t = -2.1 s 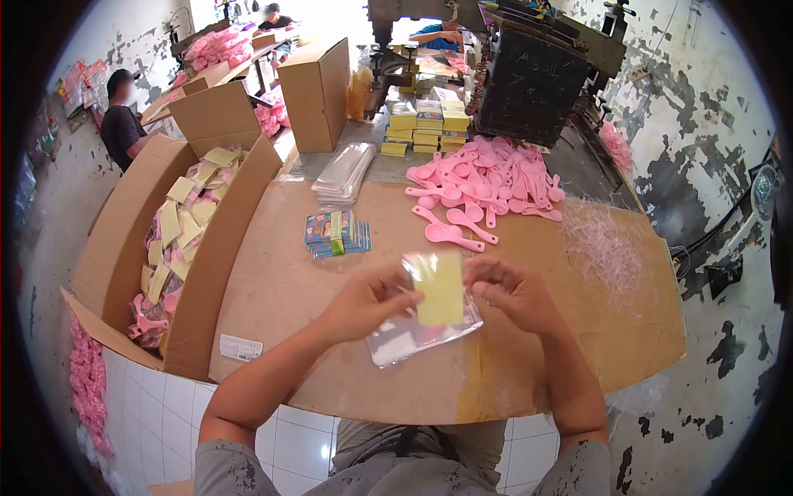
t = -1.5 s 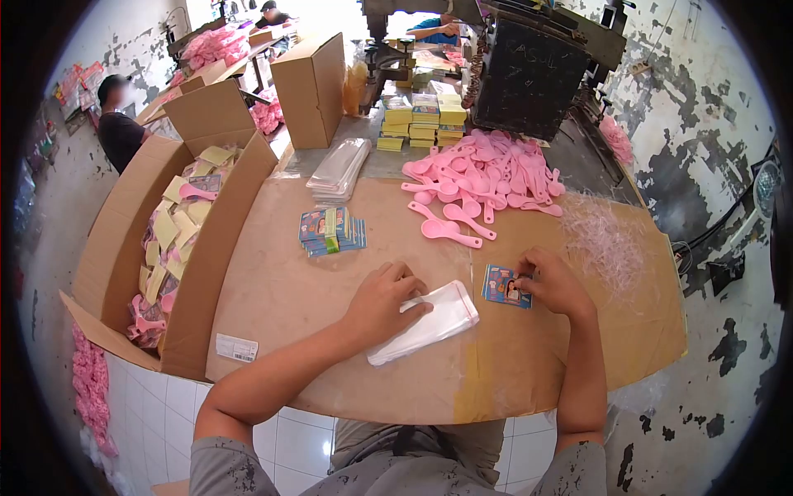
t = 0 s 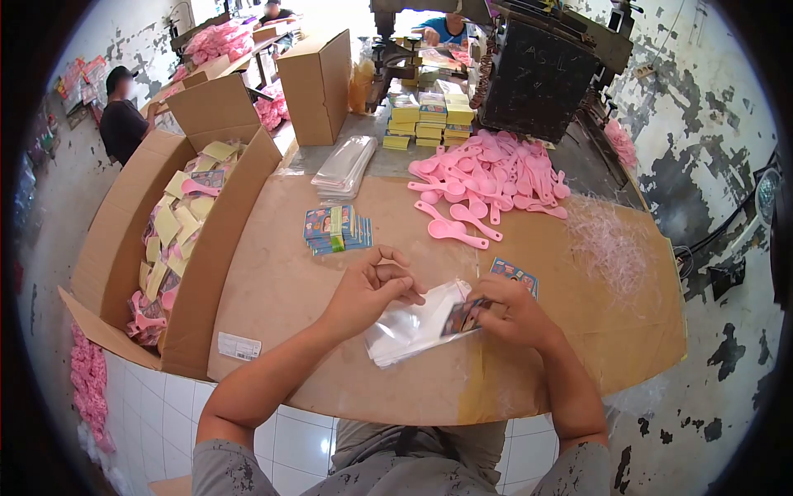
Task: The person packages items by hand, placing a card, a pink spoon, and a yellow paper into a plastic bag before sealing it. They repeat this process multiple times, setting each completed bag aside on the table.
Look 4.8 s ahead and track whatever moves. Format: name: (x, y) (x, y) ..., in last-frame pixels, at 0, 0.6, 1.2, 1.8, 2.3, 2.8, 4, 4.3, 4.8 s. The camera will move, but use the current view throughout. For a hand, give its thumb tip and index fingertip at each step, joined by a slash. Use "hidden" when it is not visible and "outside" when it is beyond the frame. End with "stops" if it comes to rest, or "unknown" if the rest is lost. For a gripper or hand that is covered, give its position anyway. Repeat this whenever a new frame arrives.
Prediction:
clear plastic bag: (415, 317) (419, 330) (417, 326) (416, 320) (418, 335) (436, 322) (420, 355) (422, 354) (425, 362)
blue printed card with yellow back: (463, 317) (451, 315) (420, 316) (418, 314) (419, 341) hidden (419, 360) (421, 359) (422, 368)
pink plastic spoon: (455, 234) (455, 234) (454, 234) (465, 281) (414, 338) (444, 330) (401, 384) (411, 386) (406, 394)
left hand: (411, 282)/(410, 264) (436, 320)/(438, 283) (427, 301)/(433, 282) (425, 298)/(433, 284) (433, 316)/(447, 304) (433, 348)/(450, 300) (435, 334)/(442, 289) (436, 326)/(447, 284) (437, 338)/(450, 293)
right hand: (480, 313)/(471, 301) (468, 304)/(459, 281) (474, 252)/(475, 232) (494, 272)/(487, 262) (474, 297)/(455, 251) (458, 301)/(457, 292) (443, 294)/(444, 272) (499, 296)/(500, 280) (451, 310)/(447, 297)

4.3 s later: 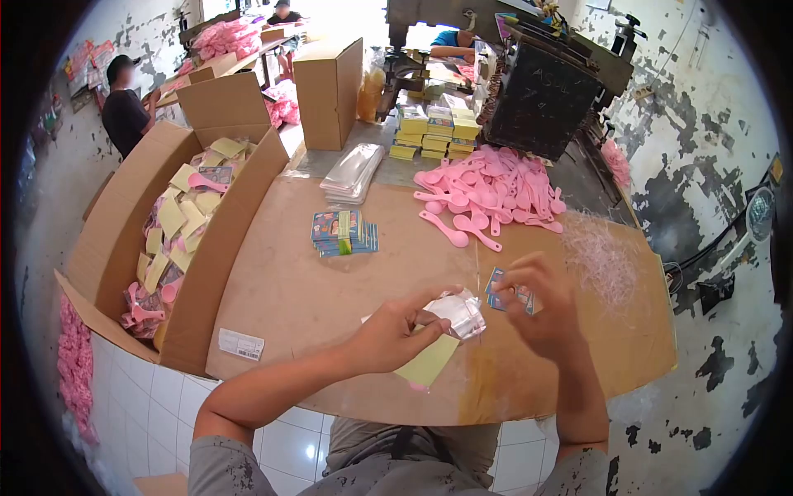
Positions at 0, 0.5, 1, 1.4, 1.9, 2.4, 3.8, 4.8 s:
clear plastic bag: (429, 353) (433, 361) (428, 351) (440, 327) (442, 318) (446, 325) hidden hidden
blue printed card with yellow back: (428, 358) (430, 366) (427, 352) (439, 332) (442, 318) (446, 325) hidden hidden
pink plastic spoon: (420, 383) (417, 390) (427, 382) (447, 356) (450, 343) (454, 352) hidden hidden
blue printed card with yellow back: (508, 291) (508, 291) (508, 291) (508, 291) (508, 291) (508, 291) (513, 291) (460, 319)
left hand: (443, 327)/(454, 288) (443, 338)/(457, 297) (443, 317)/(449, 278) (437, 305)/(447, 290) (427, 297)/(435, 285) (428, 302)/(436, 294) (426, 305)/(429, 281) (418, 297)/(417, 294)
right hand: (505, 299)/(506, 284) (459, 312)/(457, 299) (627, 274)/(630, 263) (484, 317)/(478, 288) (466, 299)/(462, 292) (470, 304)/(464, 298) (521, 302)/(520, 282) (471, 327)/(462, 314)

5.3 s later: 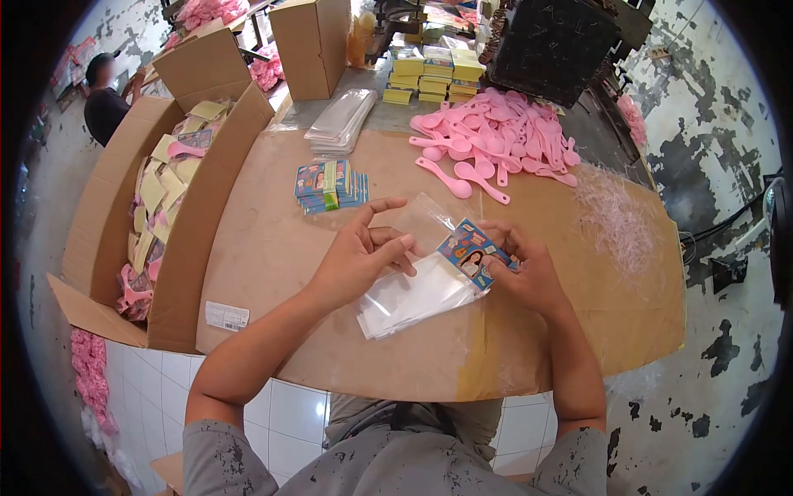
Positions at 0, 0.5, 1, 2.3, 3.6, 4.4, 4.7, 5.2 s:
clear plastic bag: (415, 236) (419, 287) (415, 296) (409, 297) (411, 305) (411, 296) (411, 306) (418, 303)
blue printed card with yellow back: (475, 253) (479, 247) (472, 251) (472, 261) (418, 294) (418, 283) (414, 303) (416, 307)
pink plastic spoon: (480, 182) (480, 182) (480, 182) (480, 182) (480, 182) (472, 245) (471, 256) (444, 282)
left hand: (410, 242)/(404, 208) (425, 263)/(425, 234) (424, 269)/(426, 268) (429, 273)/(439, 243) (427, 278)/(437, 244) (426, 265)/(433, 262) (431, 278)/(442, 268) (436, 278)/(447, 266)
right hand: (488, 262)/(482, 234) (491, 249)/(485, 221) (491, 252)/(481, 229) (482, 252)/(486, 232) (466, 264)/(451, 269) (497, 230)/(488, 231) (493, 241)/(486, 231) (462, 264)/(450, 204)

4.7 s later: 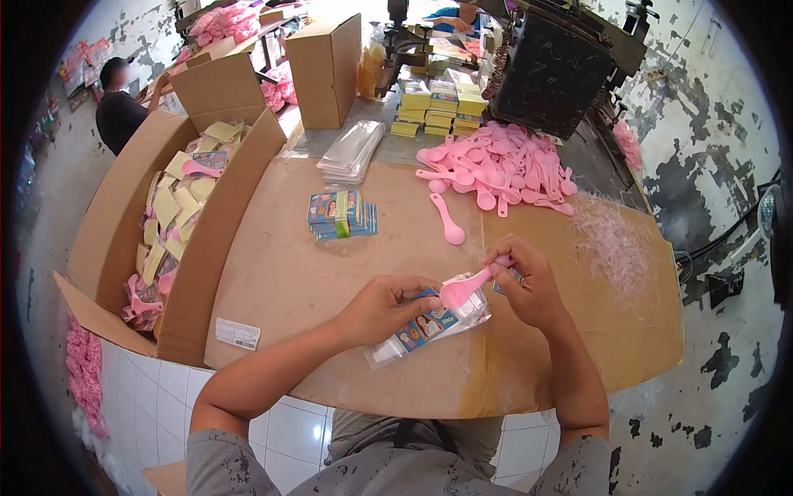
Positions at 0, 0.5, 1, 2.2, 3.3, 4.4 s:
clear plastic bag: (418, 329) (424, 326) (413, 344) (432, 345) (434, 336) (448, 320)
blue printed card with yellow back: (423, 325) (424, 327) (412, 350) (430, 351) (433, 340) (448, 319)
pink plastic spoon: (473, 283) (449, 306) (416, 340) hidden hidden (448, 354)
left hand: (437, 302)/(446, 294) (441, 303)/(452, 292) (443, 314)/(455, 311) (438, 306)/(453, 288) (433, 295)/(445, 273) (432, 292)/(442, 280)
right hand: (494, 269)/(488, 260) (466, 290)/(456, 236) (447, 323)/(440, 304) (463, 286)/(466, 276) (623, 254)/(625, 231) (472, 293)/(464, 286)

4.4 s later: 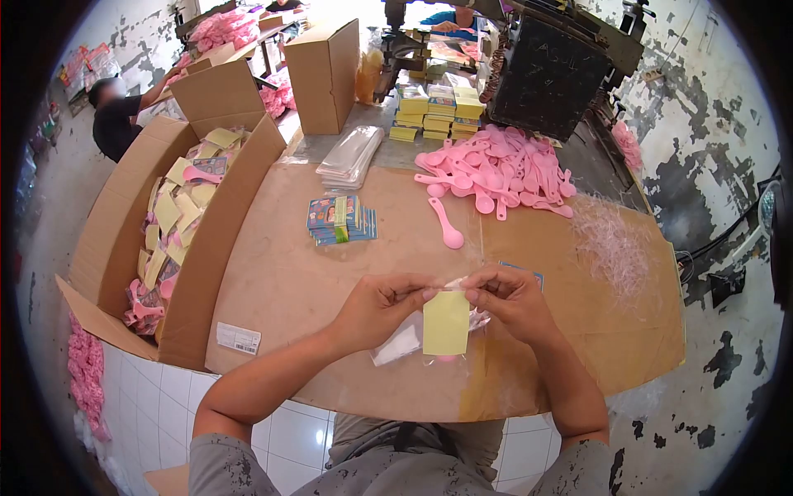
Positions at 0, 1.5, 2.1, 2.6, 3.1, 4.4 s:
clear plastic bag: (446, 324) (431, 283) hidden hidden hidden hidden
blue printed card with yellow back: (446, 322) (431, 280) hidden hidden hidden hidden
pink plastic spoon: (446, 357) (438, 325) hidden hidden hidden hidden
clear plastic bag: hidden hidden (431, 320) (425, 318) (417, 308) (422, 320)
blue printed card with yellow back: (525, 275) (525, 275) (519, 285) (522, 286) (473, 306) (422, 312)
left hand: (429, 296)/(440, 284) (414, 284)/(421, 266) (427, 309)/(425, 287) (418, 299)/(421, 285) (414, 283)/(414, 273) (430, 303)/(435, 275)
right hand: (470, 297)/(462, 289) (495, 280)/(486, 257) (529, 282)/(529, 264) (530, 278)/(534, 261) (477, 305)/(471, 286) (462, 254)/(455, 242)

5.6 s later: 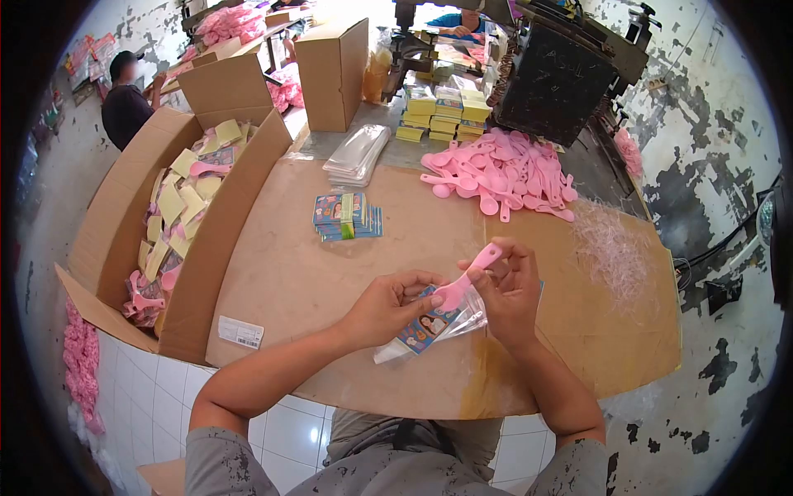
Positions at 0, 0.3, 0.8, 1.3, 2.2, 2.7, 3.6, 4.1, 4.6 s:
clear plastic bag: (423, 326) (426, 322) (455, 305) (442, 338) (444, 325) (445, 312) (455, 316) (454, 314) (452, 301)
blue printed card with yellow back: (428, 321) (424, 317) (432, 331) (441, 347) (445, 327) (445, 313) (455, 316) (454, 314) (452, 300)
pink plastic spoon: (466, 279) (426, 330) (464, 301) hidden hidden hidden (443, 345) (444, 346) (446, 332)
left hand: (438, 301)/(445, 285) (439, 301)/(447, 279) (437, 324)/(457, 294) (439, 308)/(447, 285) (432, 294)/(439, 269) (428, 284)/(433, 260) (429, 296)/(442, 287) (431, 297)/(441, 284) (433, 290)/(436, 250)
right hand: (475, 269)/(492, 241) (481, 274)/(471, 255) (485, 282)/(486, 275) (451, 299)/(454, 284) (638, 258)/(641, 237) (460, 299)/(454, 280) (485, 293)/(479, 290) (478, 293)/(477, 285) (471, 305)/(479, 262)

